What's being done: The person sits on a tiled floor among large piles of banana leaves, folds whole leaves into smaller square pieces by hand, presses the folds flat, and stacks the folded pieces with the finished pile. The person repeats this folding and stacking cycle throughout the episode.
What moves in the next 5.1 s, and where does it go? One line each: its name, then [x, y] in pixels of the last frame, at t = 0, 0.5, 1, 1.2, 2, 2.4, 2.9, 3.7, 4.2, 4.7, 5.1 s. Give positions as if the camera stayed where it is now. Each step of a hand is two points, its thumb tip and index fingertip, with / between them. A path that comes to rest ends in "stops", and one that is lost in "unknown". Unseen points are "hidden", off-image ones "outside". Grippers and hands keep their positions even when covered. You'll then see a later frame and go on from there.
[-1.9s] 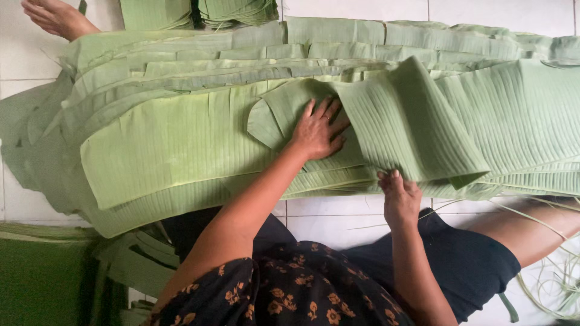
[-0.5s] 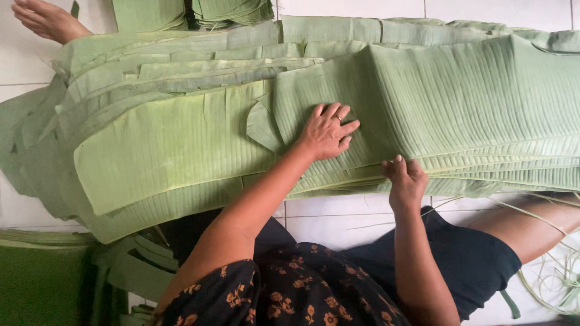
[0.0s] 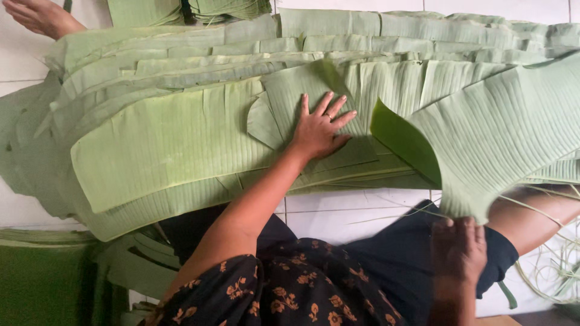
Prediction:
grey-green banana leaf: [471, 140] [417, 110] [418, 106] [436, 116] [420, 114] [413, 111] [442, 128] [381, 108] [414, 104] [456, 172] [549, 160]
thin leaf rib strip: hidden hidden hidden hidden hidden hidden hidden hidden hidden [388, 194] [427, 275]
left hand: [349, 138]/[354, 113] [323, 103]/[320, 81] [344, 132]/[350, 119] [346, 133]/[352, 113] [297, 86]/[288, 63] [339, 133]/[349, 120] [343, 133]/[346, 112] [343, 124]/[345, 104] [343, 132]/[350, 115] [347, 130]/[354, 107] [343, 129]/[349, 104]
right hand: [465, 219]/[462, 217] [320, 170]/[315, 175] [401, 152]/[396, 150] [400, 173]/[398, 165] [330, 170]/[326, 176] [376, 157]/[370, 157] [410, 184]/[410, 175] [329, 168]/[327, 169] [390, 145]/[386, 147] [446, 206]/[440, 207] [544, 232]/[530, 233]

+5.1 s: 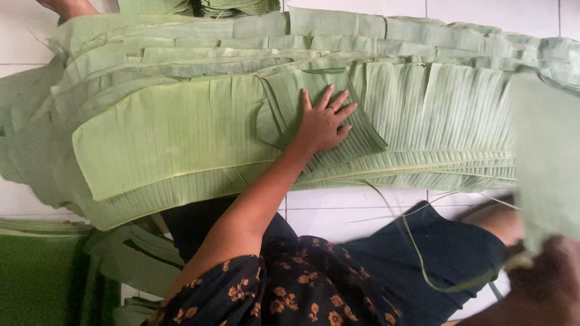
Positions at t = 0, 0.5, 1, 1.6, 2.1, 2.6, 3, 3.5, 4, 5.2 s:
grey-green banana leaf: [548, 158] [358, 116] [359, 113] [326, 117] stops
small banana leaf offcuts: hidden hidden hidden [463, 184] [373, 135] [278, 132] [282, 133] [91, 215] [119, 292] [134, 264]
thin leaf rib strip: [426, 272] [301, 193] [333, 168] [378, 205] [330, 215] [380, 202] [347, 191] [355, 177] [364, 173] [309, 190]
left hand: [346, 128]/[353, 104] [334, 106]/[331, 84] [345, 136]/[354, 121] [345, 135]/[354, 114] [350, 142]/[350, 158] [259, 121]/[253, 116] [264, 129]/[251, 136] [61, 238]/[47, 228] [92, 311]/[85, 302] [317, 129]/[318, 104]
right hand: [539, 230]/[526, 231] [324, 165]/[320, 171] [380, 137]/[378, 141] [438, 215]/[438, 211] [355, 188]/[353, 188] [402, 188]/[404, 185] [351, 156]/[353, 143] [359, 150]/[361, 141] [372, 152]/[368, 145] [319, 173]/[313, 174]

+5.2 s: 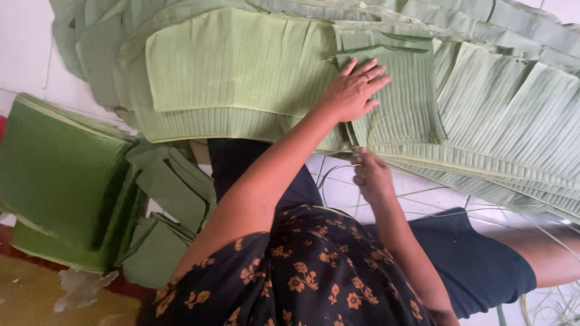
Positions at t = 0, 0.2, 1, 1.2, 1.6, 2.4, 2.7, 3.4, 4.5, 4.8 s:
grey-green banana leaf: [394, 95] [394, 95] [394, 95] [386, 94] [388, 92] outside outside outside stops
light green banana leaf: [263, 68] [263, 68] [263, 68] [263, 68] [263, 68] [263, 68] [263, 68] [415, 88] [502, 86] [511, 99]
thin leaf rib strip: [349, 163] [357, 144] hidden hidden hidden hidden hidden hidden hidden hidden
left hand: [379, 102]/[389, 76] [380, 106]/[386, 79] [333, 104]/[327, 98] [339, 112]/[335, 119] [351, 116]/[346, 117] outside outside [340, 140]/[362, 100] [396, 119]/[409, 108] [391, 122]/[399, 111]
right hand: [365, 149]/[357, 148] [347, 151]/[342, 155] outside [452, 136]/[455, 129] [395, 132]/[404, 128] [396, 141]/[408, 123] [399, 145]/[407, 127] [440, 135]/[432, 140] [417, 129]/[412, 133] [406, 153]/[397, 159]

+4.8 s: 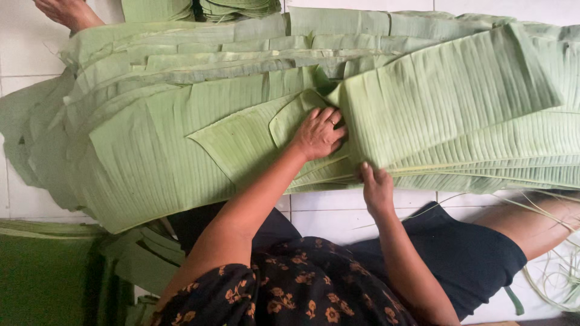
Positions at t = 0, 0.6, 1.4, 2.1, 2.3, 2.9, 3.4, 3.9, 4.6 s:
light green banana leaf: [426, 100] [423, 100] [405, 82] [429, 77] [422, 94] [386, 73] [389, 71] [413, 62] [352, 90]
curled leaf edge strip: hidden hidden hidden hidden [408, 236] hidden hidden hidden [315, 199]
left hand: [340, 141]/[343, 130] [320, 81]/[320, 65] [328, 125]/[336, 106] [345, 140]/[356, 123] [343, 132]/[349, 101] [329, 123]/[332, 102] [337, 133]/[347, 120] [342, 134]/[348, 112] [293, 130]/[301, 126]
right hand: [364, 166]/[358, 172] [364, 174]/[356, 181] [419, 199]/[418, 188] [404, 151]/[398, 149] [414, 195]/[412, 180] [327, 202]/[321, 199] [398, 142]/[392, 137] [411, 144]/[404, 149] [321, 179]/[314, 180]

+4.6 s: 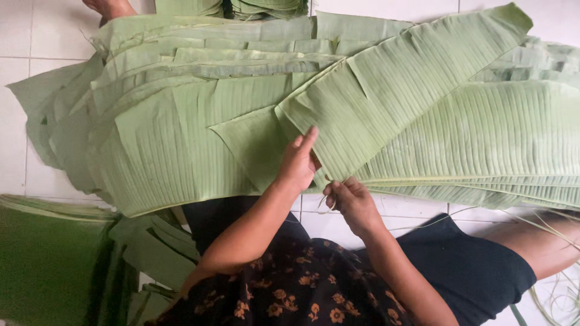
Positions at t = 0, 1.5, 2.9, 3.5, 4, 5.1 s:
light green banana leaf: [394, 91] [381, 98] [396, 102] [391, 103] [389, 99] [349, 116]
narrow banana leaf piece: hidden [293, 174] [156, 168] [155, 246] stops
curled leaf edge strip: [328, 201] [350, 201] [381, 208] [376, 196] [369, 202] [337, 205]
left hand: [312, 131]/[319, 128] [267, 142]/[293, 141] [128, 185]/[127, 155] [132, 248]/[127, 241] [232, 191]/[235, 179] [313, 88]/[314, 85]
right hand: [335, 181]/[328, 182] [357, 178]/[352, 175] [394, 165]/[384, 159] [386, 170]/[383, 160] [387, 173]/[381, 171] [355, 182]/[351, 184]

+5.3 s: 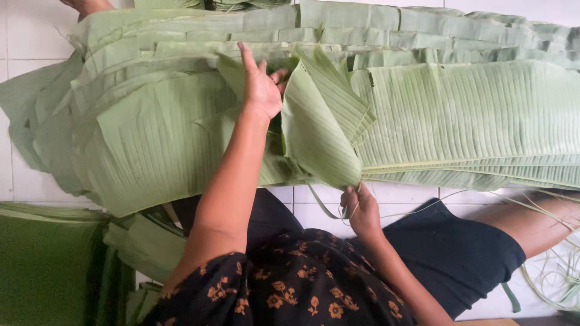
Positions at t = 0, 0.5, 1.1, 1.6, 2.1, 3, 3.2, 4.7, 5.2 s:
light green banana leaf: [317, 122] [436, 126] [341, 87] [337, 88] [352, 80] [325, 114] [324, 115] [316, 118] [314, 119]
curled leaf edge strip: [326, 206] [326, 215] [320, 212] [391, 158] [362, 161] [370, 255] [380, 260] hidden hidden
left hand: [251, 46]/[278, 61] [416, 76]/[452, 32] [338, 117]/[341, 90] [338, 124]/[347, 113] [339, 128]/[344, 112] [335, 117]/[338, 94] [335, 118]/[338, 96] [299, 155]/[289, 159] [288, 147]/[290, 154]
right hand: [348, 188]/[343, 192] [355, 198]/[346, 206] [317, 194]/[313, 199] [401, 127]/[399, 122] [379, 112]/[376, 118] [340, 198]/[337, 193] [376, 195]/[371, 189] [572, 214]/outside [346, 112]/[362, 103]

